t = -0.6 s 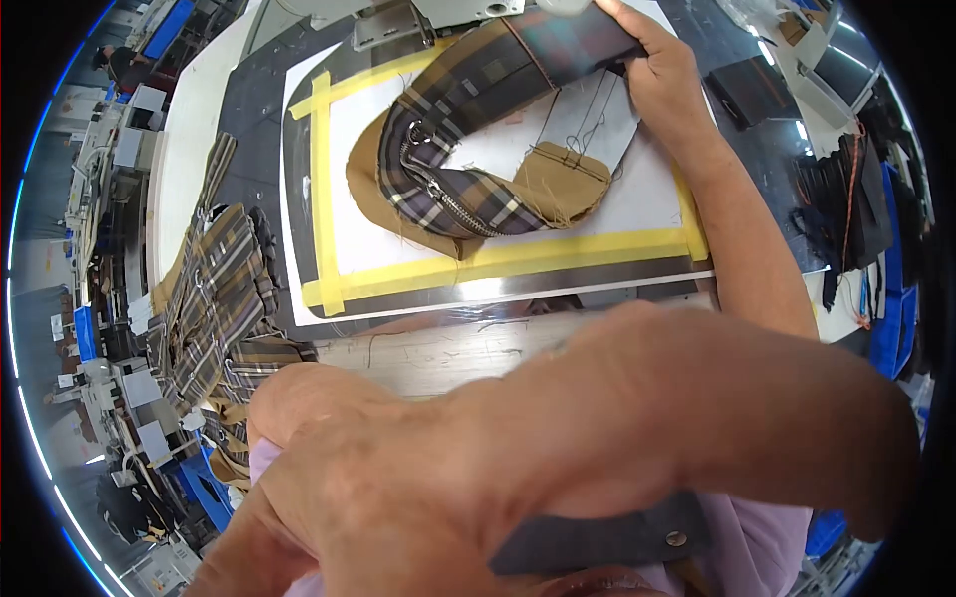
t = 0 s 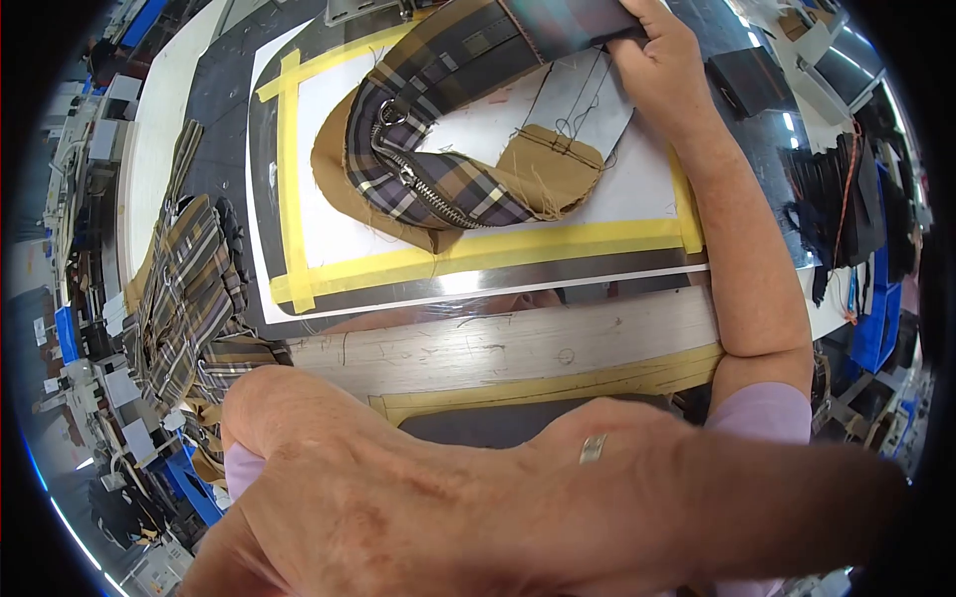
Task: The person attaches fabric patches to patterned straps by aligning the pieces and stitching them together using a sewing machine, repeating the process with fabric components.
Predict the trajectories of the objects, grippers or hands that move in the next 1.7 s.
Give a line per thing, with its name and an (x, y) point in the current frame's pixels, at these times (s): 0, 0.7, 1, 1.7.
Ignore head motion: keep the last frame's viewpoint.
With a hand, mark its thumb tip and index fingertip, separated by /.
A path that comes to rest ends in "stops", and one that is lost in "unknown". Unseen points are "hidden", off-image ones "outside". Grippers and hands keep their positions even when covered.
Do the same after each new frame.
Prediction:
left hand: outside/(624, 587) outside/(651, 569) (664, 566)/(705, 508) (617, 505)/(669, 441)
right hand: (623, 26)/outside (585, 157)/(571, 116) (603, 189)/(561, 112) (593, 153)/(579, 139)

